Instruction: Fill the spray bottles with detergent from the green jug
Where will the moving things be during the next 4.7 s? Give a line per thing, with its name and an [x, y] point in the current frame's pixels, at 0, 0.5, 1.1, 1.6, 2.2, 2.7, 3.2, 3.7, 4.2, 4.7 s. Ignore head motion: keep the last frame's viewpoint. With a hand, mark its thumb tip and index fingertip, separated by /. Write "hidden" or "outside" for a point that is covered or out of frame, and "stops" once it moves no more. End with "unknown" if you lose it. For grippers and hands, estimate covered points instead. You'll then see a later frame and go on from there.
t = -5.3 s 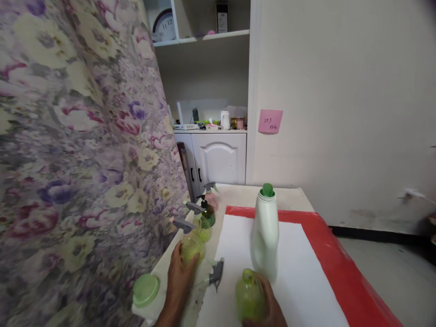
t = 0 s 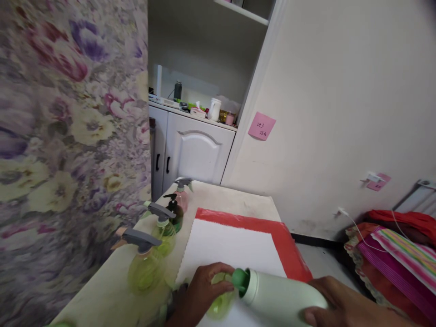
right hand: [304, 315]/[295, 311] [310, 318]/[294, 298] [310, 320]/[292, 294] [312, 320]/[297, 296] [310, 315]/[295, 296] [310, 313]/[294, 290] [307, 312]/[294, 293] [307, 311]/[299, 300] [307, 307]/[297, 292] [306, 310]/[299, 295]

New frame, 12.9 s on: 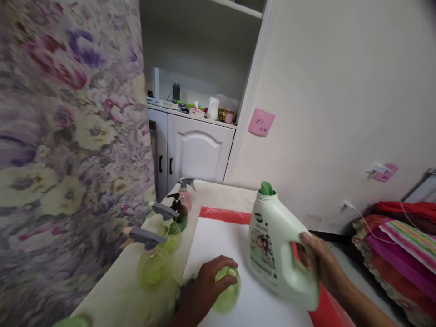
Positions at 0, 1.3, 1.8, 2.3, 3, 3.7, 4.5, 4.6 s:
pale green detergent jug: [279, 250] [254, 228] stops
grey trigger spray head: [185, 291] hidden [189, 297] [185, 298] [196, 243] [221, 239] [241, 259] [239, 256]
left hand: [233, 280]/[238, 270] [225, 265]/[233, 262] [188, 287]/[199, 285] [167, 322]/[178, 309] [200, 258]/[198, 246] [230, 250]/[222, 240] [239, 274]/[240, 266] [238, 274]/[238, 266]
right hand: [302, 234]/[308, 259] [260, 302]/[261, 287] [241, 321]/[247, 294] [241, 323]/[244, 300] [242, 320]/[243, 302] [244, 321]/[242, 304] [244, 318]/[246, 292] [242, 313]/[246, 283]

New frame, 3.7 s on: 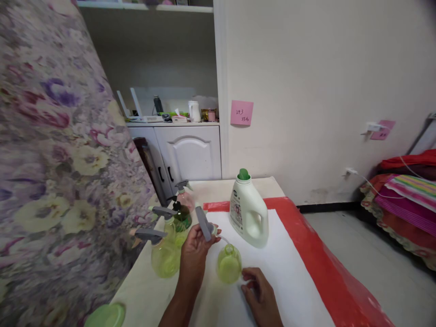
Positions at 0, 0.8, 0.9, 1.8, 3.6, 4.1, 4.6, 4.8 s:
round yellow-green bottle: [229, 264] [229, 264] [231, 267] [231, 263] [226, 276] [232, 284] [227, 277] [228, 279]
grey trigger spray head: [206, 224] [231, 238] [229, 237] [229, 238] [207, 233] [213, 239] stops
left hand: [214, 232]/[210, 226] [231, 250]/[232, 244] [231, 250]/[231, 245] [231, 252]/[232, 244] [212, 248]/[219, 247] [218, 256]/[227, 250] [213, 253]/[220, 245] [214, 255]/[220, 248]
right hand: [245, 287]/[242, 275] [245, 284]/[245, 265] [242, 281]/[244, 258] [223, 271]/[231, 244] [244, 265]/[221, 267] [238, 260]/[222, 270] [241, 263]/[215, 276] [238, 260]/[215, 272]

